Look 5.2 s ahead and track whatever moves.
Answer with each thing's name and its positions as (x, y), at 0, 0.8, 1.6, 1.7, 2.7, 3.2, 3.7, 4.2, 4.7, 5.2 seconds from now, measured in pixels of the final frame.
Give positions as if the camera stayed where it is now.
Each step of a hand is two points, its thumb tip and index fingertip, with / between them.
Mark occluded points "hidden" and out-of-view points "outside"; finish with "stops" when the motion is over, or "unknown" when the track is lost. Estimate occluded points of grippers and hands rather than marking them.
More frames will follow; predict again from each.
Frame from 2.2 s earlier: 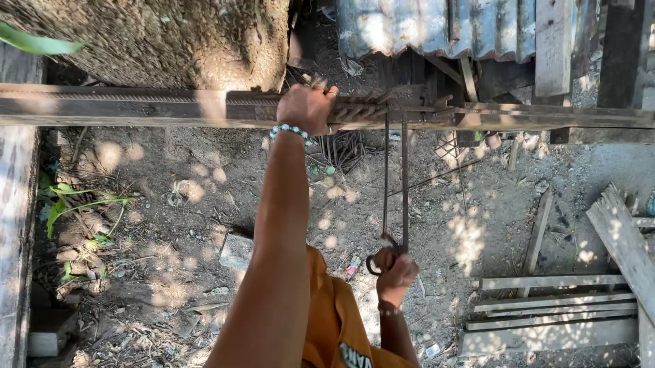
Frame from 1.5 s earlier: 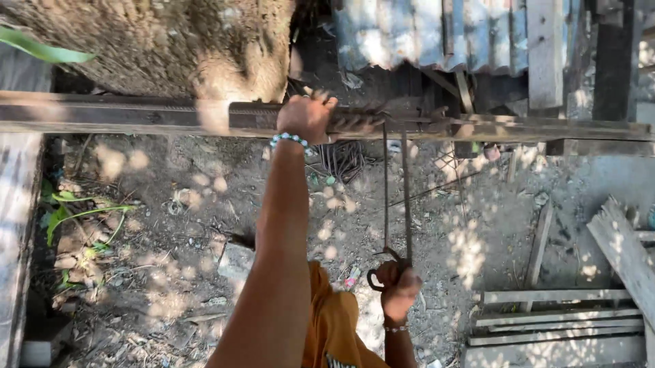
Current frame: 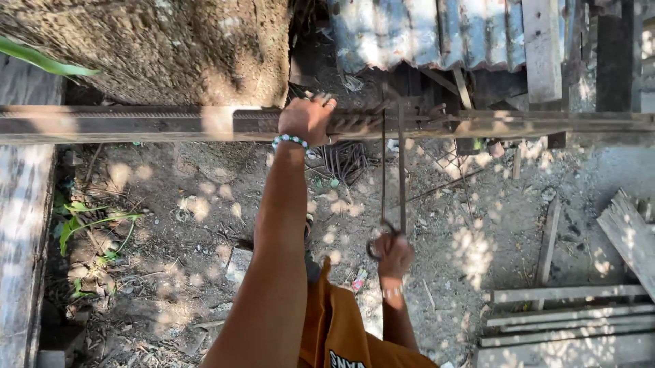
metal hacksaw: (394, 170) (395, 166) (393, 152) (393, 178) (399, 191) (392, 129) (390, 122) (394, 184) (392, 96) (392, 195)
right hand: (408, 233)/(389, 252) (402, 229)/(383, 248) (405, 209)/(383, 232) (406, 238)/(384, 259) (411, 258)/(400, 278) (405, 181)/(385, 205) (397, 180)/(384, 191) (408, 243)/(390, 262) (399, 152)/(380, 171) (400, 258)/(389, 280)

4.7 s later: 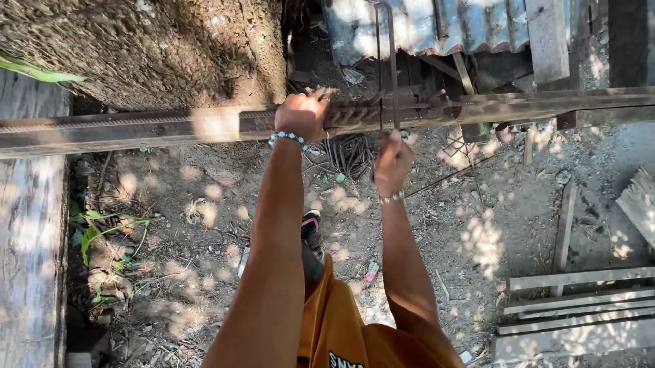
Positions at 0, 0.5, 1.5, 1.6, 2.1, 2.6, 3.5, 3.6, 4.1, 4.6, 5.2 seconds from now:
metal hacksaw: (389, 85) (395, 187) (394, 178) (392, 141) (393, 124) (389, 92) (392, 115) (390, 77) (394, 178) (393, 79) (396, 189)
right hand: (400, 141)/(382, 163) (406, 250)/(396, 273) (406, 241)/(395, 260) (408, 197)/(388, 216) (409, 181)/(388, 203) (405, 144)/(383, 164) (408, 165)/(388, 186) (405, 125)/(387, 153) (411, 239)/(392, 258) (403, 124)/(382, 145) (408, 249)/(396, 269)

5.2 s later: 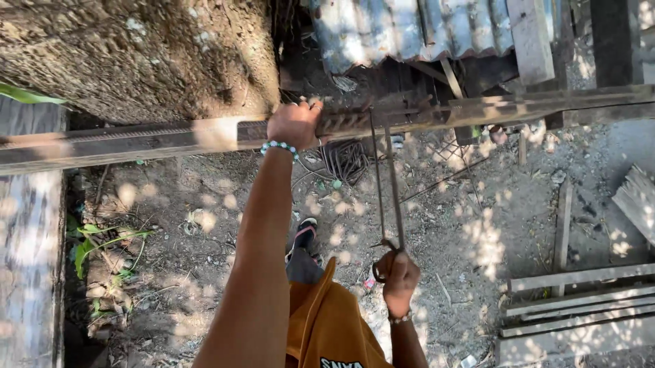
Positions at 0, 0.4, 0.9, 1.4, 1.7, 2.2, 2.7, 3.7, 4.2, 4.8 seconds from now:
metal hacksaw: (387, 191) (374, 89) (386, 186) (374, 89) (381, 144) (377, 94) (384, 164) (381, 153) (379, 114) (377, 100)
right hand: (401, 250)/(390, 271) (392, 124)/(378, 148) (403, 242)/(388, 264) (389, 114)/(378, 140) (404, 198)/(386, 224) (395, 139)/(381, 164) (399, 226)/(388, 247) (397, 211)/(378, 229) (394, 163)/(377, 190) (399, 152)/(383, 177)

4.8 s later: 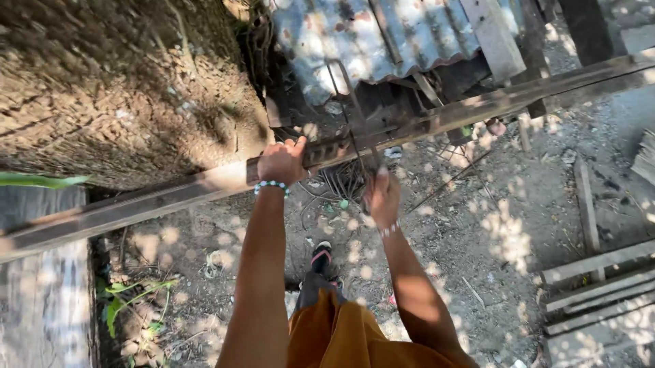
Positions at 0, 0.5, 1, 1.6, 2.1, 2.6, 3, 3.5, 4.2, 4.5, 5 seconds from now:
metal hacksaw: (357, 130) (378, 187) (362, 128) (389, 209) (372, 142) (373, 149) (385, 144) (377, 141) (383, 148) (385, 175) (373, 136)
left hand: (308, 175)/(302, 142) (308, 171)/(303, 139) (317, 174)/(303, 144) (320, 166)/(305, 146) (314, 174)/(305, 140) (376, 223)/(374, 205) (399, 218)/(391, 191) (397, 196)/(384, 192) (402, 196)/(390, 182) (407, 228)/(393, 214) (393, 187)/(388, 177)
right hand: (387, 172)/(376, 198) (403, 236)/(390, 260) (388, 163)/(379, 194) (413, 258)/(401, 282) (389, 184)/(377, 208) (382, 209)/(374, 209) (411, 195)/(403, 192) (424, 152)/(416, 113) (395, 147)/(402, 124) (398, 149)/(402, 121) (402, 149)/(404, 123)

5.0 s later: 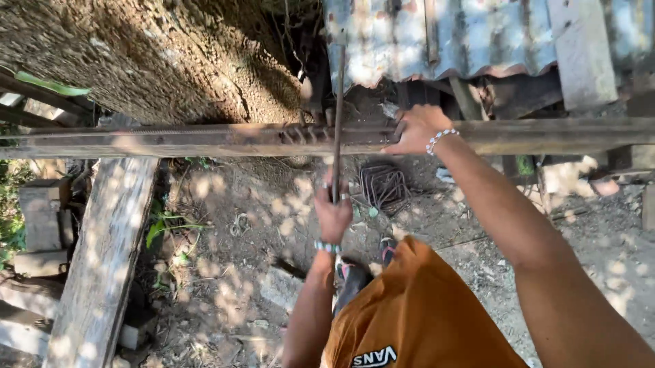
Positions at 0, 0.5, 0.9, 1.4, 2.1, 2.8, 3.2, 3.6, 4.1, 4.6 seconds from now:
metal hacksaw: (339, 125) (338, 116) (338, 198) (333, 145) (341, 130) (344, 118) (334, 182) (338, 125) (338, 175) (341, 178)
left hand: (347, 185)/(346, 174) (348, 176)/(346, 167) (341, 270)/(339, 249) (336, 211)/(336, 193) (344, 196)/(346, 197) (340, 190)/(341, 166) (337, 257)/(338, 232) (340, 191)/(343, 175) (340, 235)/(345, 228) (343, 251)/(337, 227)
right hand: (380, 151)/(400, 125) (378, 152)/(398, 139) (385, 149)/(400, 136) (377, 146)/(402, 130) (382, 152)/(402, 131) (382, 152)/(398, 129) (381, 152)/(400, 121) (380, 153)/(407, 122) (379, 150)/(401, 127) (380, 151)/(401, 134)

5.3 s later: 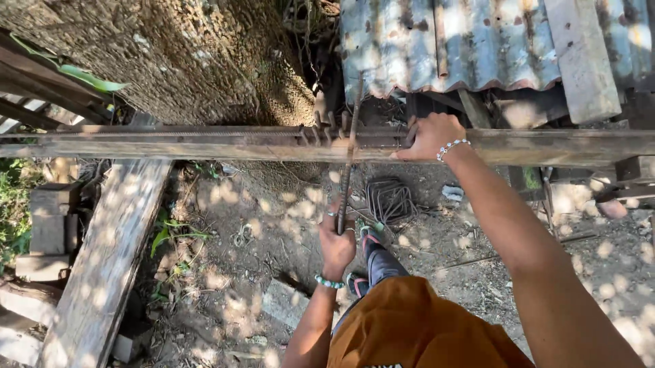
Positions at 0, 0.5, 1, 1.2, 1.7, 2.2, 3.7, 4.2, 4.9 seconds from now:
metal hacksaw: (350, 153) (356, 123) (352, 187) (354, 126) (351, 204) (351, 154) (351, 143) (352, 129) (350, 165)
left hand: (350, 224)/(349, 198) (351, 187)/(351, 169) (353, 253)/(354, 233) (356, 191)/(355, 178) (350, 273)/(347, 253) (355, 229)/(353, 208) (355, 209)/(357, 185) (352, 202)/(357, 186) (352, 237)/(354, 225)

